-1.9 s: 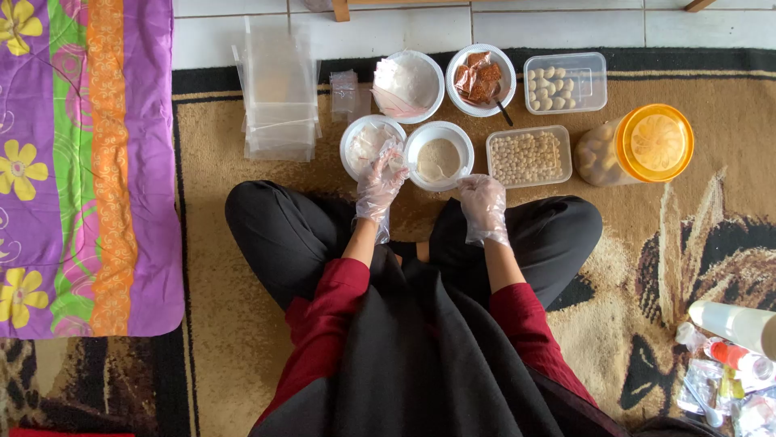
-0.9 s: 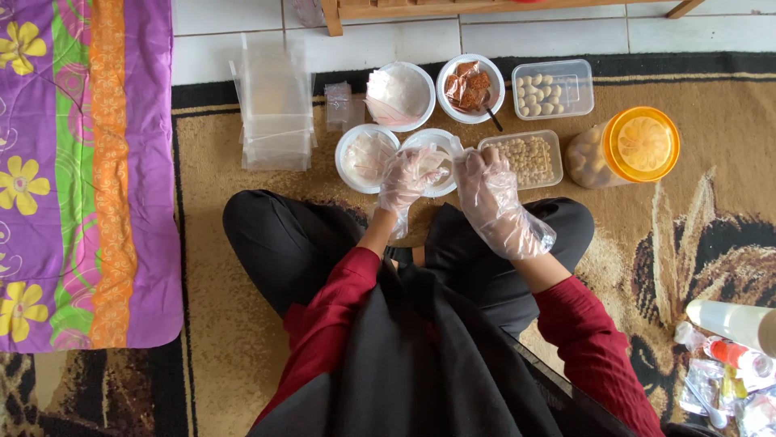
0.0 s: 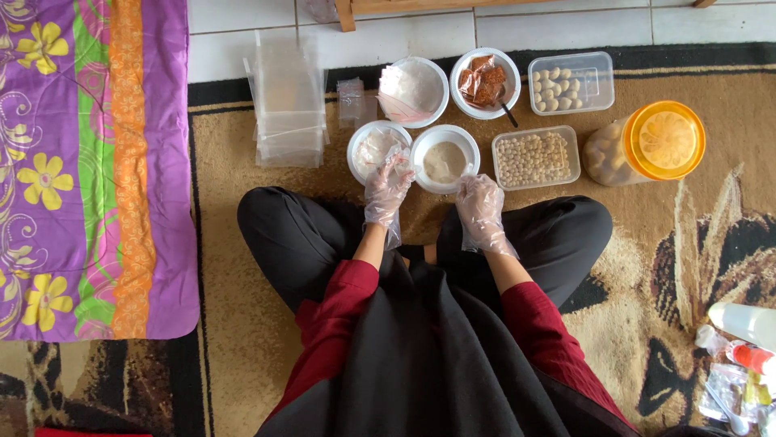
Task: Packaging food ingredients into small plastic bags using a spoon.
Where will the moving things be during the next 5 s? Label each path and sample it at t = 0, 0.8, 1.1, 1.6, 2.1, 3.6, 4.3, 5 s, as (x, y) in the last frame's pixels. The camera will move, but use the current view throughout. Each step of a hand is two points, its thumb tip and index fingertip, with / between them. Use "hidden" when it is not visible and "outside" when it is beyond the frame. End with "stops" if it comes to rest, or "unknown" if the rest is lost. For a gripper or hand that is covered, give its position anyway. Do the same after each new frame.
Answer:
clear plastic spoon: (451, 175) (463, 160) (463, 160) (462, 165) (462, 173) (456, 171) (462, 153) (468, 182)
small plastic bag of pale powder: (400, 161) (401, 162) (403, 162) (402, 161) (402, 161) (418, 171) (443, 160) (414, 155)
left hand: (416, 171)/(401, 151) (418, 173)/(403, 153) (417, 174)/(402, 152) (417, 173)/(402, 152) (415, 174)/(401, 153) (431, 182)/(419, 156) (453, 166)/(443, 148) (421, 161)/(420, 139)
right hand: (464, 185)/(462, 186) (488, 179)/(491, 181) (476, 178)/(479, 177) (478, 176)/(477, 180) (482, 181)/(479, 183) (484, 175)/(477, 172) (495, 146)/(496, 141) (458, 171)/(470, 158)

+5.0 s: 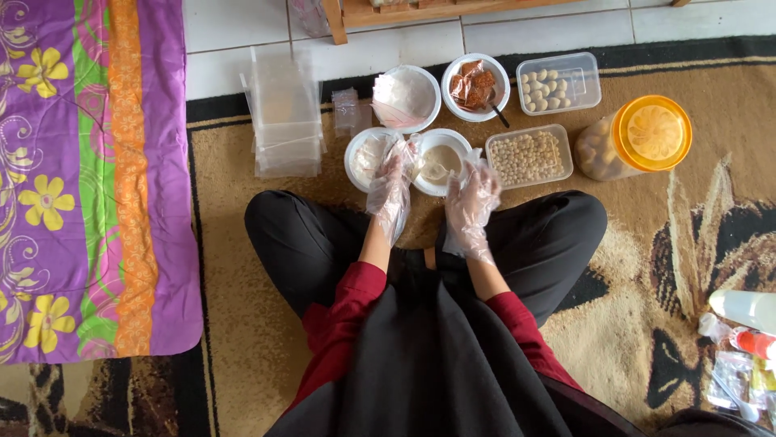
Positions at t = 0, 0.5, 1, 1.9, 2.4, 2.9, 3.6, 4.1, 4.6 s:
small plastic bag of pale powder: (411, 158) (433, 179) (440, 190) (452, 206) (453, 175) (442, 176) (440, 191) (431, 194) (425, 182)
left hand: (418, 163)/(416, 142) (420, 181)/(420, 163) (422, 177)/(427, 156) (444, 204)/(435, 195) (397, 159)/(395, 149) (445, 177)/(439, 174) (439, 190)/(428, 192) (408, 187)/(405, 195) (404, 188)/(396, 186)
right hand: (455, 171)/(466, 159) (440, 182)/(445, 169) (438, 203)/(457, 163) (462, 210)/(462, 212) (463, 166)/(468, 170) (447, 165)/(451, 166) (458, 189)/(461, 189) (447, 195)/(449, 180) (447, 199)/(455, 175)

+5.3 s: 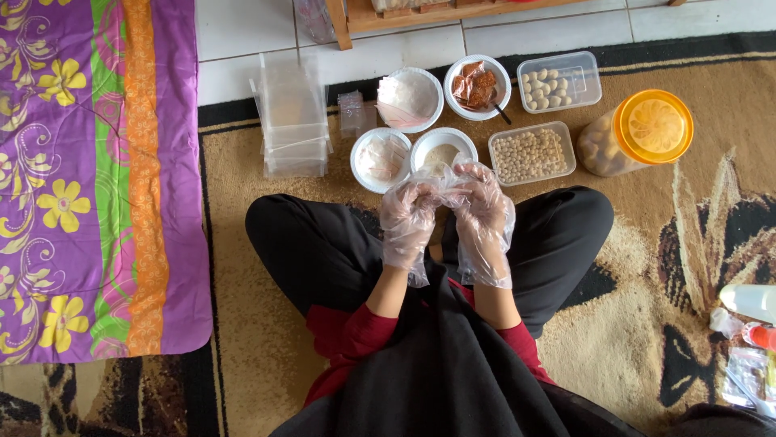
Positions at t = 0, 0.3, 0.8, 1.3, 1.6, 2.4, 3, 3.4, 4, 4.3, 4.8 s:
small plastic bag of pale powder: (444, 187) (445, 186) (447, 196) (443, 201) (434, 193) (448, 189) (457, 200) (454, 198) (451, 193) (442, 193) (402, 190)
left hand: (439, 188)/(432, 185) (439, 188)/(426, 185) (445, 196)/(430, 189) (438, 198)/(424, 173) (427, 187)/(408, 161) (446, 193)/(445, 184) (452, 198)/(450, 188) (448, 200)/(443, 190) (433, 192)/(429, 191) (429, 194)/(428, 191) (392, 192)/(396, 189)
right hand: (445, 190)/(450, 194) (454, 191)/(457, 193) (459, 182)/(450, 196) (449, 201)/(448, 204) (459, 181)/(459, 182) (454, 186)/(457, 186) (469, 187)/(472, 177) (465, 187)/(473, 171) (473, 183)/(484, 168) (448, 192)/(462, 173) (413, 194)/(413, 192)

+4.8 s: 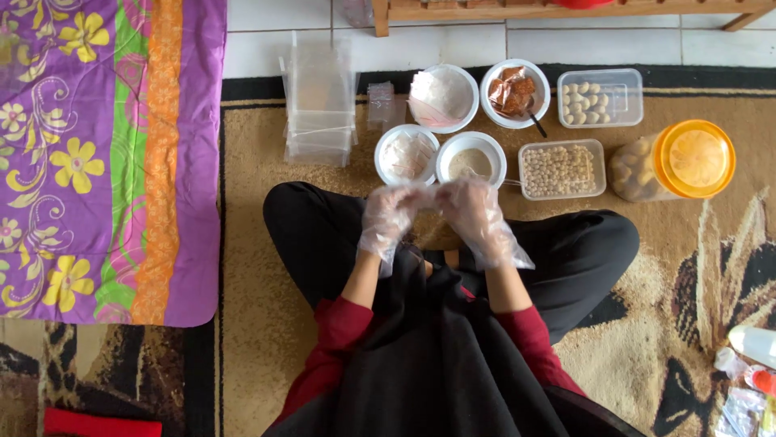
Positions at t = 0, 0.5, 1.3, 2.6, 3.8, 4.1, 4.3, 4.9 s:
small plastic bag of pale powder: (428, 195) (404, 160) stops
small plastic bag of red-brown powder: (513, 92) (513, 92) (513, 92) (520, 76) (452, 221) (469, 225) (478, 227) (463, 255)
left hand: (418, 197)/(422, 193) (387, 164)/(380, 143) (406, 173)/(400, 154) (399, 148)/(379, 119) (441, 215)/(440, 204) (461, 231)/(455, 219) (460, 238)/(465, 225) (463, 249)/(452, 235)
right hand: (438, 200)/(438, 198) (416, 150)/(418, 152) (441, 124)/(439, 115) (534, 64)/(537, 27) (474, 229)/(506, 173) (495, 218)/(516, 189) (508, 226)/(529, 199) (474, 264)/(472, 241)

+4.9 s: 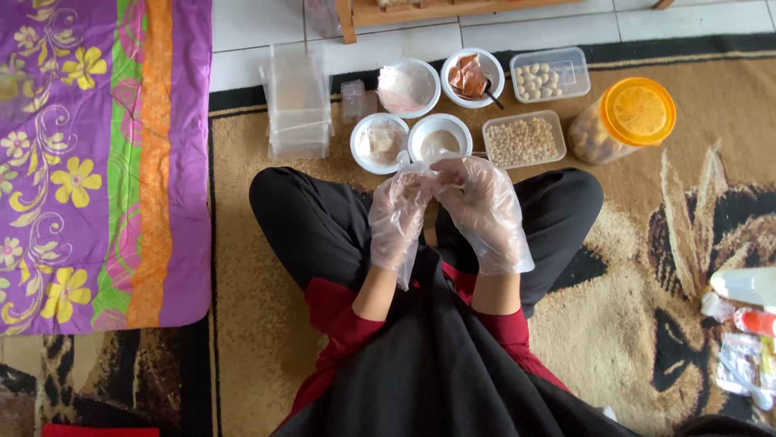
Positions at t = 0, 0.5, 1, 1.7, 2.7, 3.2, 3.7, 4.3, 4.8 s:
small plastic bag of red-brown powder: (429, 185) (426, 179) (403, 177) (410, 158) (414, 148) (424, 157) (408, 157) (404, 157) (404, 164)
left hand: (431, 185)/(419, 171) (416, 181)/(410, 168) (388, 155)/(380, 162) (391, 145)/(387, 146) (375, 168)/(390, 149) (384, 172)/(396, 153) (386, 154)/(380, 155) (355, 164)/(395, 154) (372, 165)/(383, 151)
right hand: (437, 184)/(432, 161) (458, 172)/(462, 147) (406, 183)/(408, 165) (408, 150)/(410, 149) (426, 131)/(430, 111) (439, 137)/(438, 128) (432, 146)/(418, 150) (429, 145)/(412, 140) (422, 154)/(414, 149)

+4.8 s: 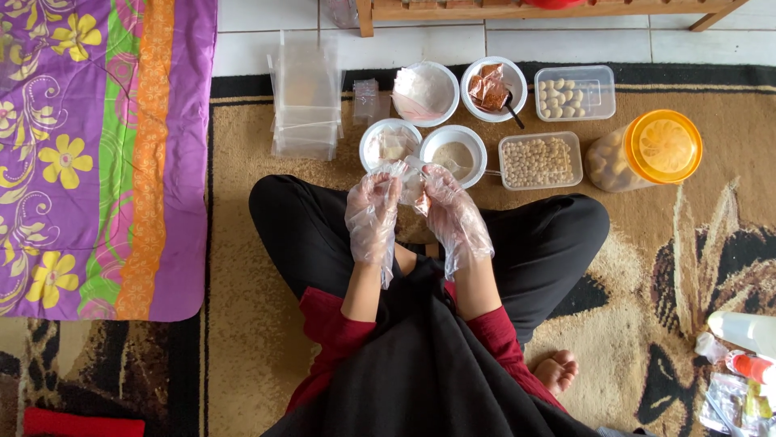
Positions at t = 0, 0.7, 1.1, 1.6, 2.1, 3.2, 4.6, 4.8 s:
small plastic bag of red-brown powder: (415, 188) (438, 200) (442, 195) (436, 204) (438, 201) (433, 199) (397, 150) (398, 150)
left hand: (381, 183)/(395, 173) (438, 202)/(433, 192) (441, 201)/(431, 154) (435, 207)/(428, 173) (433, 197)/(422, 173) (436, 191)/(422, 184) (387, 145)/(382, 131) (404, 142)/(391, 121)
right hand: (435, 178)/(426, 171) (448, 195)/(450, 181) (454, 183)/(467, 173) (440, 203)/(449, 178) (445, 187)/(450, 182) (433, 191)/(439, 191) (409, 146)/(408, 149) (410, 147)/(412, 150)

